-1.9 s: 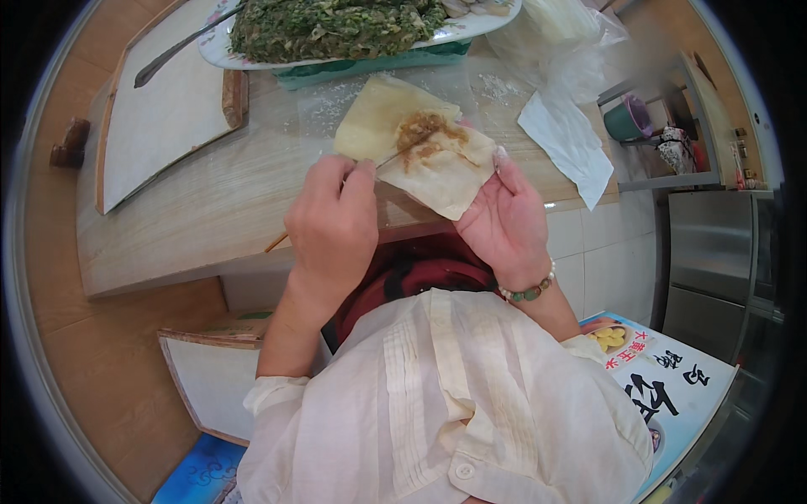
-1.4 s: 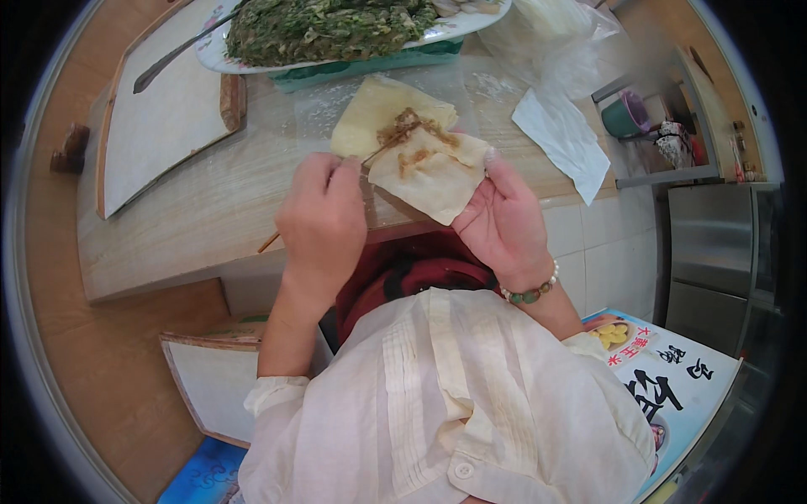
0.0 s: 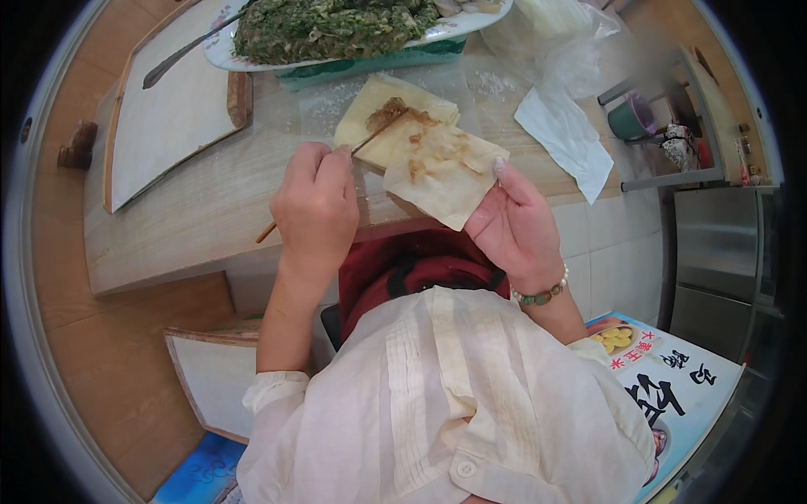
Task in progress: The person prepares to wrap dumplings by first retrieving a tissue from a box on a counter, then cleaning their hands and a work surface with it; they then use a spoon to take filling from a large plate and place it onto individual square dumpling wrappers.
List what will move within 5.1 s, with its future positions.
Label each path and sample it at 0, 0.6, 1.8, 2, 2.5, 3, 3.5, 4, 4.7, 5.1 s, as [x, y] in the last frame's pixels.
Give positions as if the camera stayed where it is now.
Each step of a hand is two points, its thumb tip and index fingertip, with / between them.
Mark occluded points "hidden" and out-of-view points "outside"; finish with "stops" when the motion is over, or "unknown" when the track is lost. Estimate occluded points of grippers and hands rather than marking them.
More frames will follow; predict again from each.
wooden filling stick: [353, 152] [355, 173] [362, 151] [367, 152] [361, 159] [404, 182] [360, 162] [378, 169] [365, 181] [370, 184]
stained dumpling wrapper: [443, 173] [441, 167] [448, 185] [450, 186] [452, 173] [449, 165] [453, 170] [455, 163] [471, 155] [457, 165]
left hand: [344, 165]/[347, 156] [349, 190]/[353, 174] [346, 166]/[356, 150] [350, 166]/[357, 154] [350, 176]/[356, 159] [369, 191]/[381, 173] [348, 184]/[358, 165] [357, 189]/[364, 174] [354, 195]/[355, 177] [356, 197]/[365, 179]
right hand: [500, 158]/[453, 138] [495, 155]/[450, 133] [497, 172]/[455, 159] [499, 171]/[455, 158] [501, 153]/[446, 139] [501, 147]/[444, 130] [504, 149]/[449, 132] [511, 151]/[459, 127] [522, 150]/[477, 115] [496, 157]/[452, 136]

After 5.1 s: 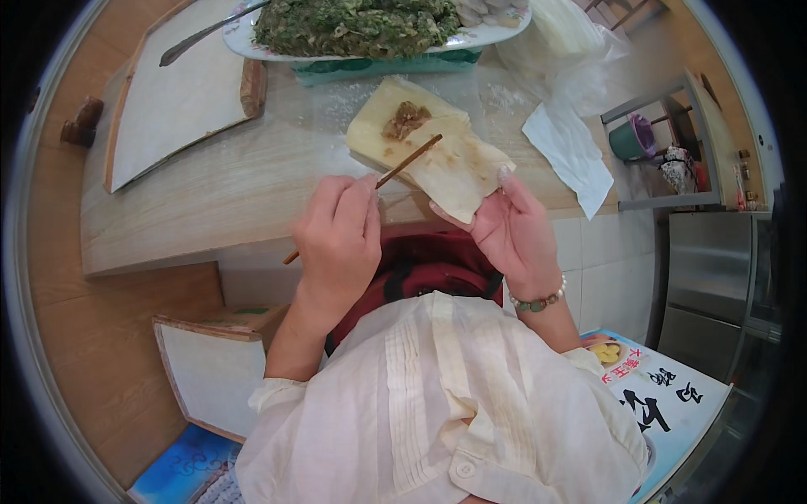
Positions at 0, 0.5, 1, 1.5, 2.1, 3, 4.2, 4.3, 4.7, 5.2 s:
wooden filling stick: [378, 184] [369, 172] [376, 159] [400, 170] [357, 158] [336, 159] [338, 156] [335, 157] stops
stained dumpling wrapper: [464, 171] [461, 176] [461, 179] [466, 184] [491, 165] [508, 111] [499, 118] [508, 97] [470, 81] [477, 79]
left hand: [363, 195]/[374, 179] [357, 187]/[366, 174] [370, 177]/[375, 167] [376, 178]/[383, 170] [345, 175]/[350, 160] [326, 173]/[331, 155] [331, 169]/[335, 153] [324, 169]/[327, 153] stops
right hand: [503, 167]/[461, 143] [500, 181]/[473, 161] [501, 185]/[473, 162] [507, 189]/[477, 160] [536, 177]/[502, 158] [527, 126]/[514, 77] [513, 134]/[513, 100] [512, 105]/[516, 77] [481, 77]/[493, 59] [476, 86]/[489, 79]

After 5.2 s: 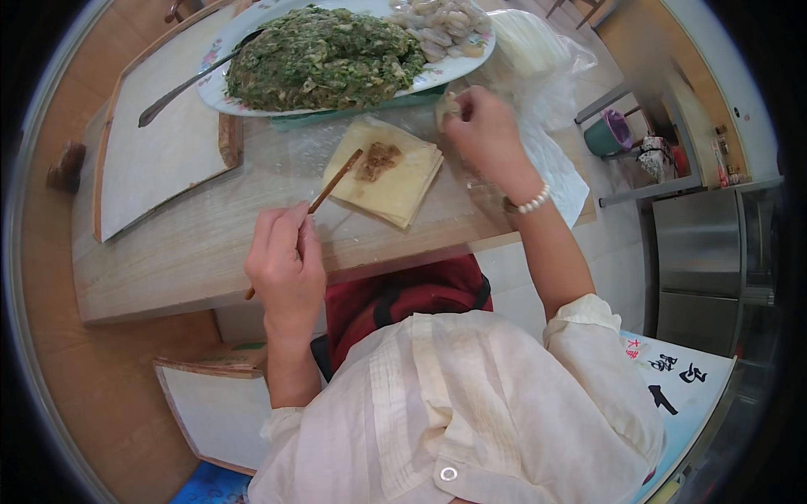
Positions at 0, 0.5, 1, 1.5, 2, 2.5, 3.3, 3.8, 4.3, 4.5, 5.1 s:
wooden filling stick: [313, 208] [312, 211] [305, 207] [295, 208] [361, 222] [318, 211] [317, 208] [352, 198] [335, 193] [365, 191] [320, 201]
stained dumpling wrapper: [446, 110] [427, 115] [435, 112] [443, 118] [426, 192] [438, 169] [443, 119] [438, 145] [434, 147] [428, 155] [440, 124]
left hand: [305, 219]/[305, 204] [303, 222]/[303, 208] [297, 215]/[297, 206] [288, 223]/[288, 209] [350, 237]/[351, 220] [309, 223]/[310, 208] [306, 220]/[307, 206] [339, 217]/[343, 194] [329, 211]/[330, 191] [348, 211]/[353, 192] [310, 214]/[313, 197]
right hand: [446, 116]/[459, 106] [442, 109]/[443, 92] [496, 126]/[496, 105] [458, 123]/[462, 109] [445, 196]/[446, 177] [455, 176]/[454, 156] [458, 114]/[453, 107] [457, 138]/[423, 128] [455, 142]/[424, 135] [449, 145]/[413, 138] [450, 115]/[446, 104]

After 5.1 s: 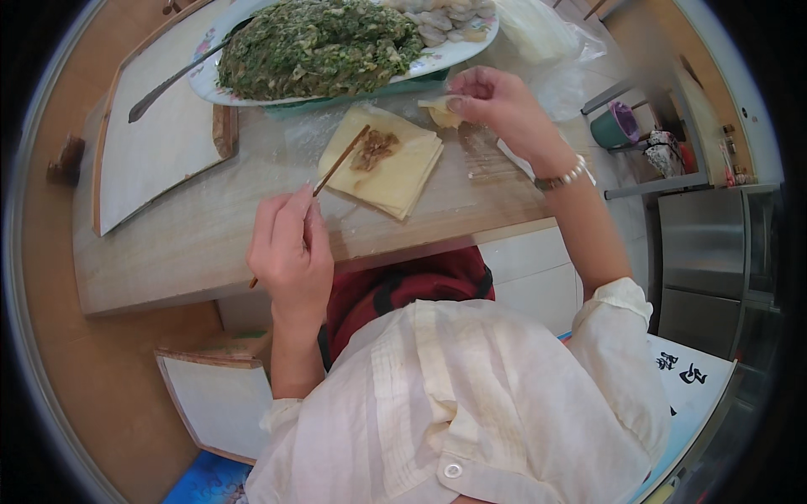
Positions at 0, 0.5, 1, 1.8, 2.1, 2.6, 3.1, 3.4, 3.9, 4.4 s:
wooden filling stick: [315, 192] [308, 193] [284, 194] [300, 193] [276, 193] [321, 160] [338, 182] [344, 165] [331, 202] [323, 177]
white tissue: [514, 157] [514, 157] [514, 157] [474, 121] [509, 106] [494, 132] stops
left hand: [306, 204]/[308, 188] [300, 207]/[301, 191] [276, 214]/[275, 199] [289, 207]/[289, 196] [271, 205]/[269, 196] [312, 168]/[318, 159] [330, 188]/[333, 180] [332, 170]/[336, 163] [313, 209]/[318, 201] [305, 183]/[309, 173]
right hand: [452, 102]/[449, 90] [453, 108]/[447, 102] [545, 148]/[543, 129] [476, 155]/[470, 130] [507, 135]/[507, 114] [467, 179]/[462, 160] [418, 211]/[405, 203] stops

